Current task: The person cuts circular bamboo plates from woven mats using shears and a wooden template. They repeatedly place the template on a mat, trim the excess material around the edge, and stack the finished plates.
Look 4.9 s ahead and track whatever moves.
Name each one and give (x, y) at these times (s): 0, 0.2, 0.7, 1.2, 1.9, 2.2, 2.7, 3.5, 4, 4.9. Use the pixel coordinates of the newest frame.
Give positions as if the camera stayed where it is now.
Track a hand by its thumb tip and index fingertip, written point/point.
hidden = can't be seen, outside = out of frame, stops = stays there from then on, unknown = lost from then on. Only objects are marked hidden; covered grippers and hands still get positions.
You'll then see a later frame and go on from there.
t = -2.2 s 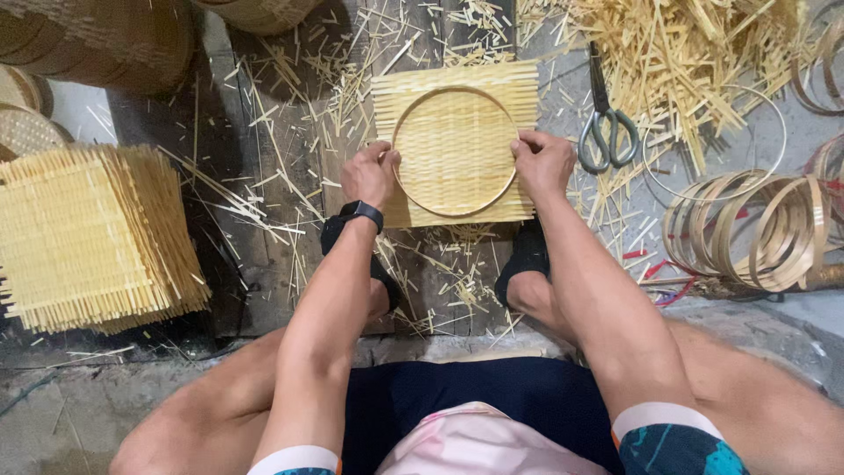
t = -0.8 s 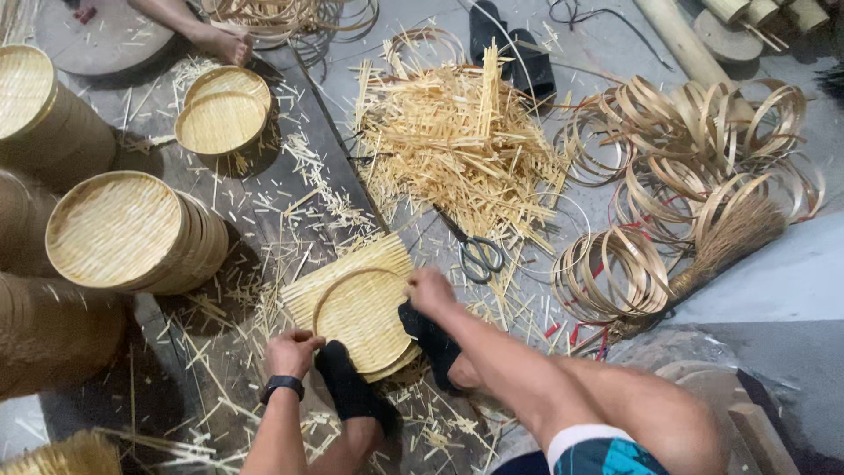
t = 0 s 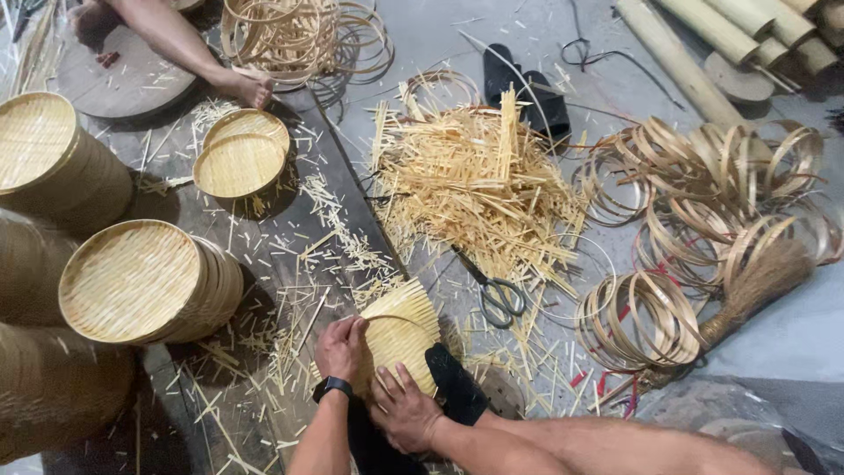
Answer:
woven bamboo mat (plate base): (393, 343) (395, 342) (383, 394) (378, 393) (378, 396) (383, 392) (385, 377) (376, 376) (384, 396) (367, 399)
thin bamboo hoop: (393, 363) (394, 363) (382, 394) (378, 394) (380, 395) (383, 391) (384, 376) (378, 385) (385, 404) (362, 400)
round wooden template with handle: hidden hidden hidden hidden hidden hidden hidden (396, 403) (386, 405) (364, 402)
left hand: (360, 322)/(357, 320) (359, 324)/(359, 322) (354, 334)/(352, 339) (355, 335)/(348, 346) (330, 376)/(316, 375) (327, 379)/(323, 386) (332, 369)/(329, 383) (364, 384)/(344, 364) (366, 454)/(372, 436) (358, 419)/(323, 407)
right hand: (386, 435)/(372, 399) (385, 436)/(370, 400) (370, 331)/(374, 336) (387, 329)/(394, 341) (327, 360)/(338, 350) (327, 353)/(349, 337) (325, 362)/(343, 352) (506, 341)/(507, 331) (429, 425)/(420, 373) (387, 373)/(391, 352)

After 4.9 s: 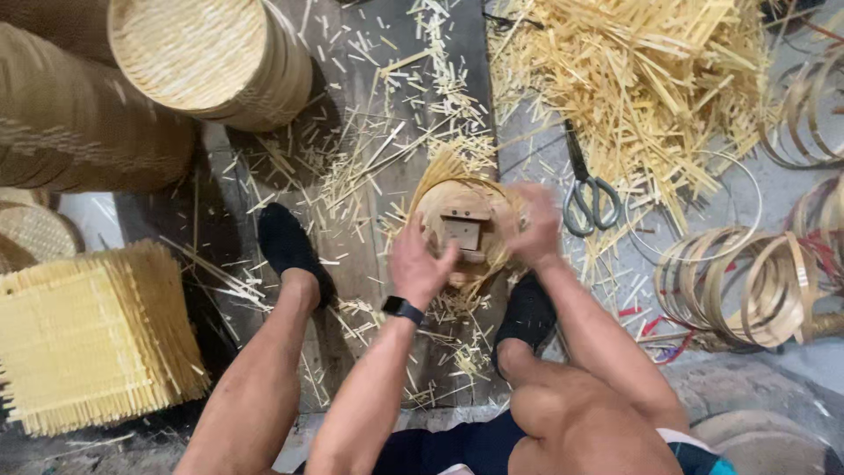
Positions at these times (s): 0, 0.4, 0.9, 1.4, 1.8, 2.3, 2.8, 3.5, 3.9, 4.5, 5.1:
woven bamboo mat (plate base): (462, 224) (451, 217) (467, 223) (465, 226) (465, 229) (461, 235) (459, 236) (446, 235) (442, 236) (446, 236) (451, 238)
thin bamboo hoop: (462, 227) (451, 217) (467, 223) (465, 226) (465, 229) (461, 235) (459, 236) (446, 235) (442, 236) (446, 236) (451, 238)
round wooden template with handle: (463, 230) (450, 220) (465, 225) (467, 229) (468, 230) (464, 236) (463, 239) (451, 238) (445, 239) (449, 239) (453, 240)
large metal shears: (584, 182) (569, 191) (542, 253) (526, 227) (527, 226) (526, 224) (525, 222) (525, 214) (523, 215) (529, 217) (512, 213)
left hand: (452, 244)/(418, 218) (452, 247)/(424, 198) (489, 243)/(469, 205) (491, 255)/(480, 215) (488, 261)/(482, 219) (477, 268)/(483, 229) (468, 270)/(464, 205) (474, 263)/(443, 204) (478, 237)/(442, 210) (480, 255)/(460, 214) (476, 264)/(436, 210)
right hand: (499, 209)/(510, 188) (569, 230)/(590, 207) (535, 273)/(549, 264) (532, 245)/(554, 231) (537, 234)/(564, 212) (530, 227)/(557, 203) (532, 230)/(552, 207) (538, 226)/(551, 211) (536, 225)/(549, 210) (539, 225)/(559, 207) (529, 223)/(545, 210)

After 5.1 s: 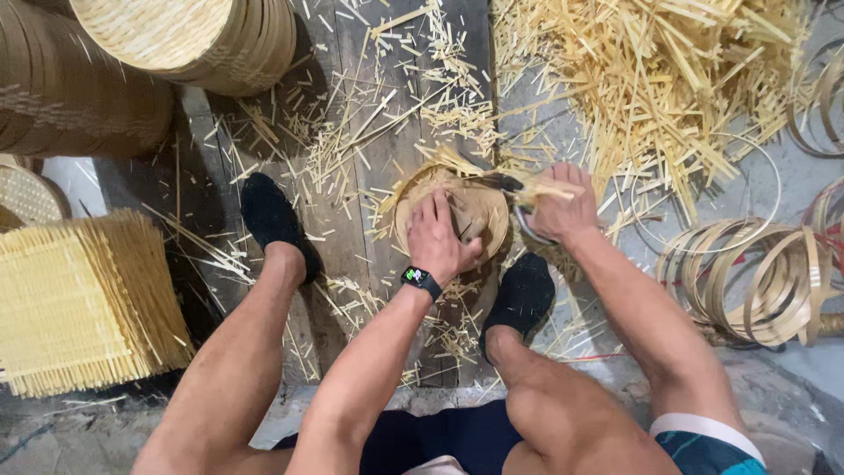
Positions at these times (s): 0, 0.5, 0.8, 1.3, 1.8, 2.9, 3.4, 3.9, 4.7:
woven bamboo mat (plate base): (450, 215) (449, 220) (443, 214) (446, 218) (446, 225) (456, 231) (455, 232) (461, 234) (451, 217)
thin bamboo hoop: (450, 215) (449, 220) (443, 214) (446, 218) (446, 225) (456, 231) (455, 232) (461, 234) (451, 217)
round wooden template with handle: (452, 218) (450, 222) (443, 216) (446, 219) (446, 226) (456, 234) (455, 235) (459, 236) (451, 217)
large metal shears: (517, 190) (521, 198) (529, 196) (526, 191) (522, 191) (603, 174) stops
left hand: (475, 243)/(436, 186) (461, 260)/(459, 190) (471, 241)/(432, 185) (458, 254)/(460, 191) (449, 259)/(473, 208) (461, 180)/(454, 177) (405, 209)/(396, 221) (412, 224)/(403, 221) (434, 262)/(438, 262)
right hand: (535, 201)/(553, 188) (528, 208)/(547, 178) (536, 209)/(560, 187) (531, 208)/(559, 186) (531, 209)/(553, 185) (500, 216)/(504, 217) (502, 237)/(507, 231) (508, 233)/(509, 233) (490, 244)/(489, 248)

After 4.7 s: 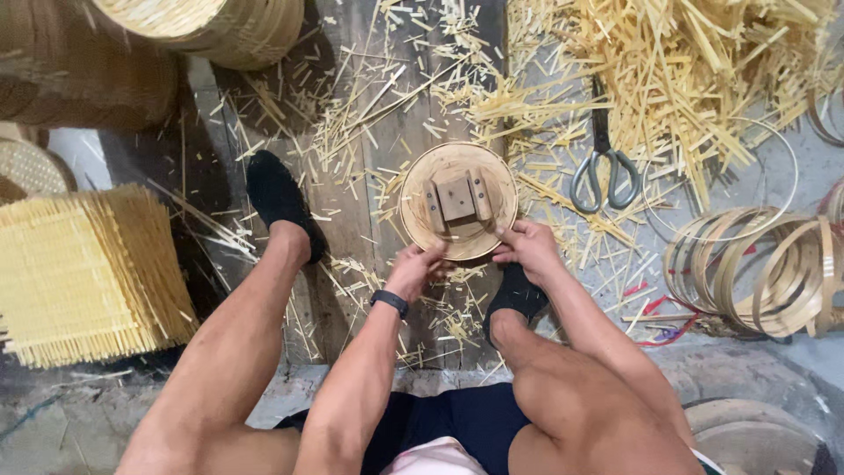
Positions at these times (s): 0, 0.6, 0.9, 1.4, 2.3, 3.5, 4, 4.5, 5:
woven bamboo mat (plate base): (458, 201) (465, 178) (515, 175) (553, 158) (442, 203) outside outside (164, 6) (164, 6)
thin bamboo hoop: (458, 201) (465, 178) (515, 175) (553, 158) (442, 203) outside outside (164, 6) (164, 6)
round wooden template with handle: (458, 201) (473, 182) (510, 185) (535, 170) (553, 229) (534, 251) (536, 251) (486, 206) (462, 187)
square woven bamboo mat: (72, 280) (72, 280) (72, 280) (72, 280) (72, 280) (72, 280) (72, 280) (72, 280) (38, 336)
left hand: (439, 246)/(443, 247) (432, 234)/(433, 219) (488, 196)/(484, 177) (518, 145)/(507, 151) (391, 180)/(383, 182) (208, 21)/(222, 18) (215, 28)/(218, 16) (431, 182)/(431, 178) (141, 246)/(60, 254)
right hand: (497, 229)/(496, 233) (512, 202)/(516, 188) (519, 198)/(513, 178) (537, 184)/(518, 175) (596, 255)/(573, 221) (573, 265)/(546, 246) (576, 265)/(545, 243) (554, 196)/(513, 191) (534, 228)/(522, 230)

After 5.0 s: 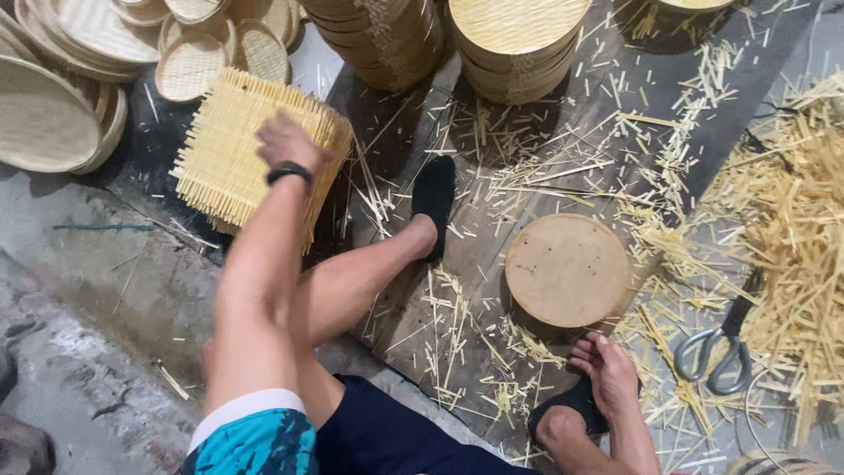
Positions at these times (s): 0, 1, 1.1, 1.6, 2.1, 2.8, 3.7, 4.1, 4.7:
square woven bamboo mat: (251, 152) (232, 129) (278, 128) (577, 271) (585, 259) (668, 309) stops
thin pale bamboo hoop: (798, 416) (798, 416) (798, 416) (798, 416) (798, 416) outside outside outside outside
left hand: (329, 148)/(284, 116) (250, 117)/(234, 133) (288, 130)/(271, 140) (539, 335)/(551, 328) (507, 238)/(499, 233) (505, 195)/(484, 177) (790, 260)/(820, 278) (788, 272)/(805, 270) (832, 330)/outside
right hand: (603, 339)/(588, 335) (606, 342)/(594, 334) (605, 343)/(593, 336) (609, 309)/(614, 300) (612, 305)/(618, 297) outside outside (755, 353)/outside outside

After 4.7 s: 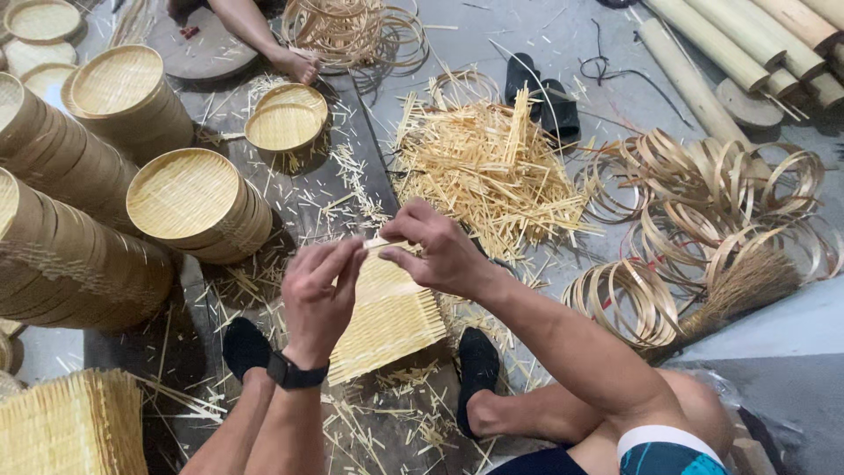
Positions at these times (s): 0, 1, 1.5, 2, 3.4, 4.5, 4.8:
thin pale bamboo hoop: (373, 244) (387, 284) (382, 286) (354, 267) (353, 312) (356, 318) (360, 323)
left hand: (366, 253)/(358, 232) (304, 257)/(337, 270) (301, 260)/(307, 284) (267, 268)/(280, 288) (308, 336)/(302, 327) (311, 335)/(301, 334) (313, 340)/(306, 347)
right hand: (389, 249)/(390, 238) (417, 213)/(412, 222) (434, 222)/(420, 216) (416, 244)/(406, 231) (395, 289)/(395, 285) (397, 295)/(400, 291) (404, 303)/(408, 306)

